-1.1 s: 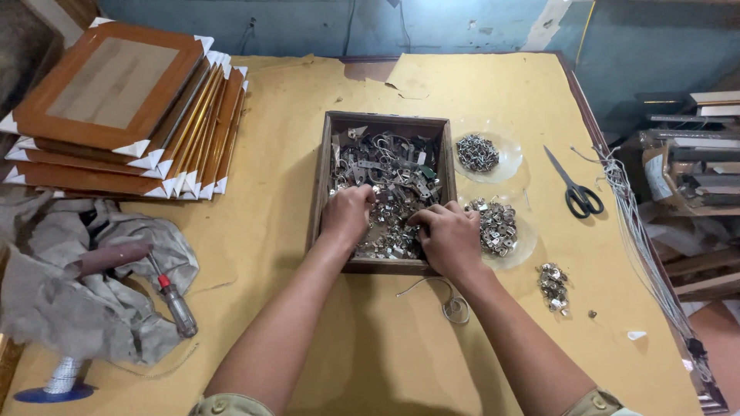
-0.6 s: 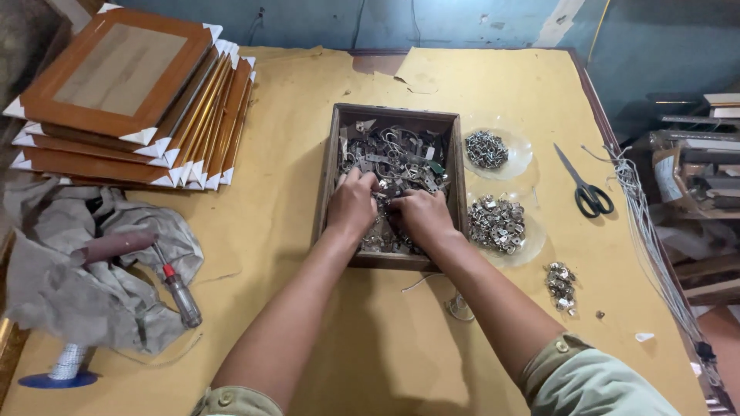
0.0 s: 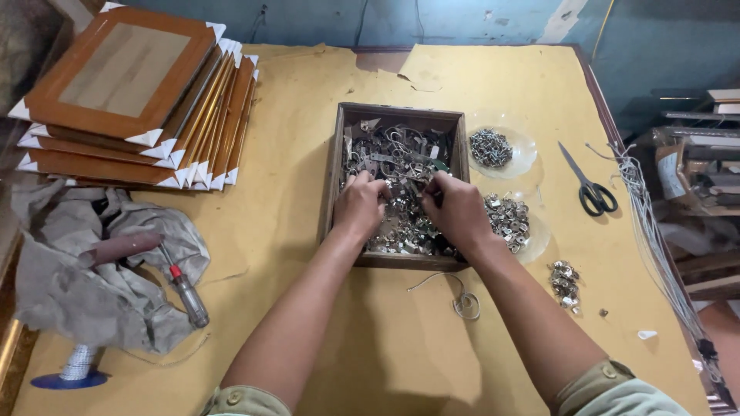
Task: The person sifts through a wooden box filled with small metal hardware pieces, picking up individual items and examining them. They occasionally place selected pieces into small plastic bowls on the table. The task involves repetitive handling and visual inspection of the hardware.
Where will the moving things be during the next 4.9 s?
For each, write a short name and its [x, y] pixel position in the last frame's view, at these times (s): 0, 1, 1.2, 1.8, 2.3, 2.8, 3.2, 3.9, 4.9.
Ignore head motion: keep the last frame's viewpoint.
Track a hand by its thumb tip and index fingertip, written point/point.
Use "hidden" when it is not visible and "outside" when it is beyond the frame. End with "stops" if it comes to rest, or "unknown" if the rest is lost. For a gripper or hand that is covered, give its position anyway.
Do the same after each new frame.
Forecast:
left hand: [380, 205]/[386, 201] [380, 209]/[382, 200] [377, 206]/[380, 200] [374, 209]/[384, 204] [375, 207]/[382, 204] [378, 213]/[382, 207] [385, 215]/[383, 214] [386, 215]/[384, 215] [404, 226]/[406, 216]

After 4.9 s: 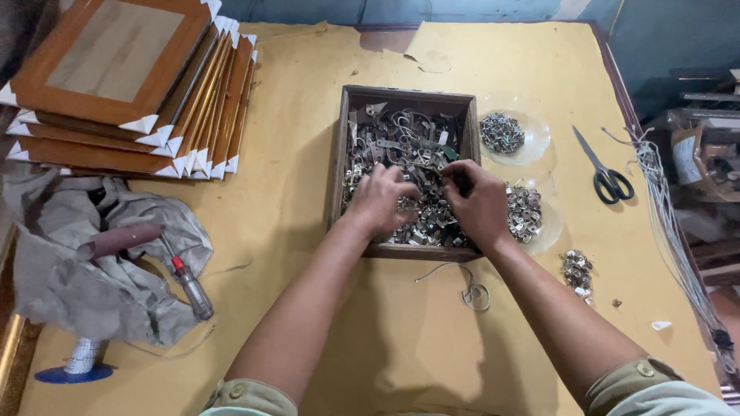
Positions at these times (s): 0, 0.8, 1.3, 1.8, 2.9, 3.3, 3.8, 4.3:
small metal screw: hidden hidden hidden hidden hidden [433, 143] [501, 125] hidden
left hand: [412, 214]/[414, 203] [386, 194]/[394, 195] [390, 201]/[394, 195] [401, 208]/[403, 201] [403, 203]/[404, 203] [432, 150]/[432, 155] [497, 138]/[499, 134] [403, 201]/[411, 196]
right hand: [444, 185]/[441, 174] [445, 185]/[441, 174] [445, 184]/[441, 174] [445, 183]/[443, 173] [444, 186]/[440, 175] [444, 186]/[441, 174] [450, 187]/[453, 183] [450, 178]/[446, 167]

